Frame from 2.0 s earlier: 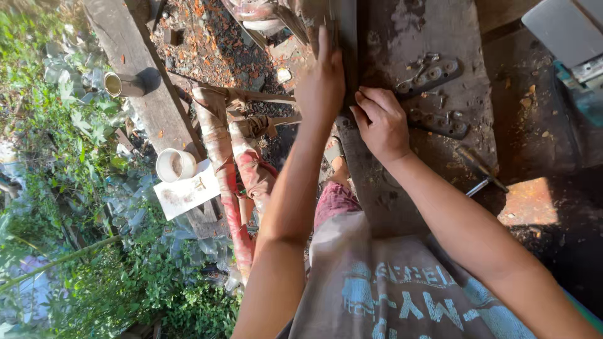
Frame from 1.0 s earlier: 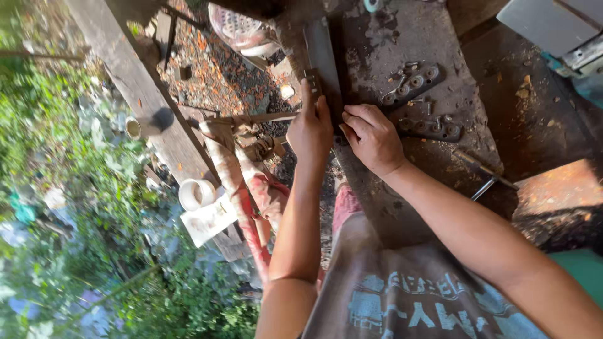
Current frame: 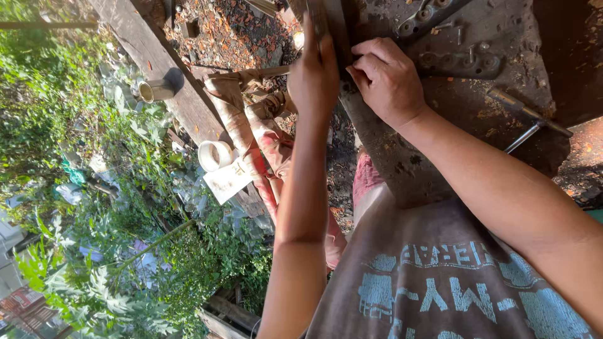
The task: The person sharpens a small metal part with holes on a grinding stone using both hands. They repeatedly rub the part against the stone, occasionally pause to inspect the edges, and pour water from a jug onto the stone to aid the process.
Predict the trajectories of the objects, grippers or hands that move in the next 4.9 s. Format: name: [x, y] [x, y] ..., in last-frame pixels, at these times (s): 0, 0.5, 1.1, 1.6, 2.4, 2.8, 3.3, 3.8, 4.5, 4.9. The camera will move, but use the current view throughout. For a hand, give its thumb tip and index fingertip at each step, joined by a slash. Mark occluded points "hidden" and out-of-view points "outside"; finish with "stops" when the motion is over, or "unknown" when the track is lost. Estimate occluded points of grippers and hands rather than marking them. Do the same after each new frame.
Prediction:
small metal blade with holes: [316, 17] [315, 12] outside outside outside outside outside [353, 73] [380, 201] [372, 202]
long dark sharpening stone: [337, 28] [340, 18] [328, 4] [332, 6] outside [321, 4] outside [338, 48] stops
left hand: [327, 42]/[309, 24] [329, 35]/[307, 11] [315, 11]/outside [329, 0]/outside [336, 3]/outside outside outside [357, 88]/[339, 64] [353, 227]/[366, 205] [350, 216]/[358, 197]
right hand: [351, 67]/[358, 65] [353, 69]/[358, 64] [352, 71]/[356, 66] [355, 74]/[361, 69] [354, 68]/[361, 66] [361, 75]/[367, 72] [365, 75]/[373, 73] [367, 68]/[375, 65] [402, 198]/[396, 197] [397, 209]/[380, 203]

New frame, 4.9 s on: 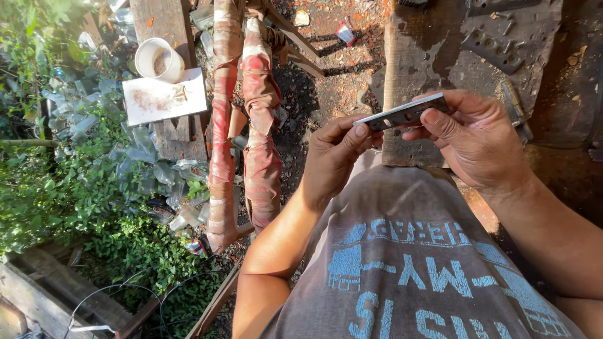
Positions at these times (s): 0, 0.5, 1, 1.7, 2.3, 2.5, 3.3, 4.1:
small metal blade with holes: [400, 113] [384, 110] [364, 135] [392, 133] [390, 118] [389, 116] [387, 109] [376, 106]
left hand: [360, 130]/[372, 118] [349, 124]/[363, 115] [334, 128]/[347, 122] [352, 126]/[368, 121] [351, 118]/[363, 97] [349, 117]/[362, 94] [349, 119]/[363, 108] [360, 141]/[362, 113]
right hand: [432, 117]/[422, 104] [407, 114]/[396, 98] [374, 144]/[362, 126] [406, 147]/[395, 128] [408, 130]/[406, 111] [411, 129]/[409, 111] [412, 118]/[410, 101] [415, 98]/[395, 93]

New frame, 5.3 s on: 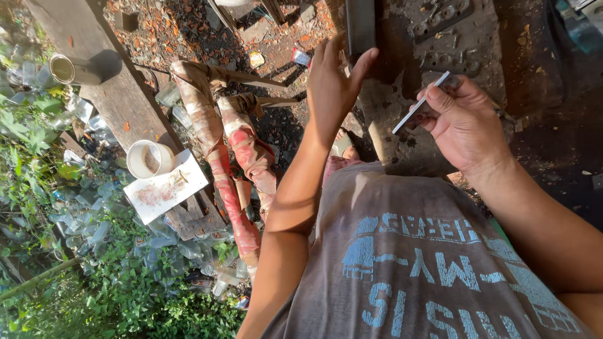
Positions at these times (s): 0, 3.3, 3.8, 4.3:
small metal blade with holes: [421, 103] [372, 81] [367, 93] [372, 85]
long dark sharpening stone: [361, 25] hidden hidden [362, 70]
right hand: [436, 93]/[438, 91] [375, 64]/[369, 50] [370, 76]/[367, 62] [374, 70]/[370, 55]

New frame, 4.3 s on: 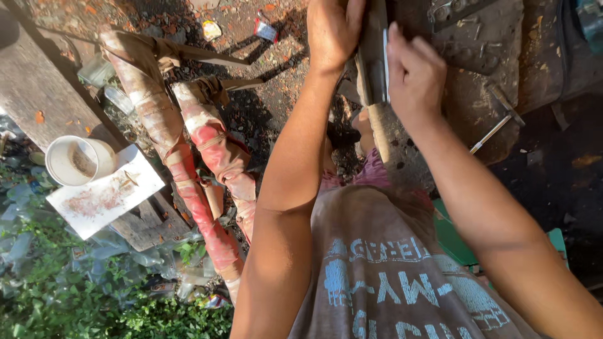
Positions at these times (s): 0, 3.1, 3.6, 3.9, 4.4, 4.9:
small metal blade with holes: [386, 66] [377, 40] [385, 60] [383, 58] [382, 51] outside
long dark sharpening stone: [373, 47] hidden [375, 33] [373, 28] [361, 16] [361, 16]
right hand: [390, 48]/[389, 28] [387, 18]/[387, 20] [394, 41]/[389, 25] [389, 40]/[382, 20] [387, 34]/[387, 10] [399, 35]/[404, 3]

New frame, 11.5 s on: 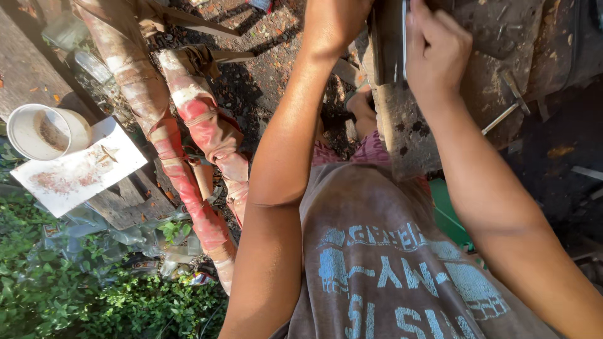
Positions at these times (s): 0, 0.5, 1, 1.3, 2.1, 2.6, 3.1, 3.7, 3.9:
small metal blade with holes: [404, 40] [403, 72] [402, 11] outside [450, 87] [484, 103] [446, 115] [413, 114] [415, 119]
long dark sharpening stone: hidden [392, 11] [387, 28] [404, 21] stops
right hand: [415, 33]/[413, 14] [411, 32]/[412, 14] outside [417, 2]/outside [480, 88]/[483, 82] [519, 110]/[511, 104] [476, 119]/[467, 102] [455, 115]/[444, 107] [457, 120]/[448, 110]

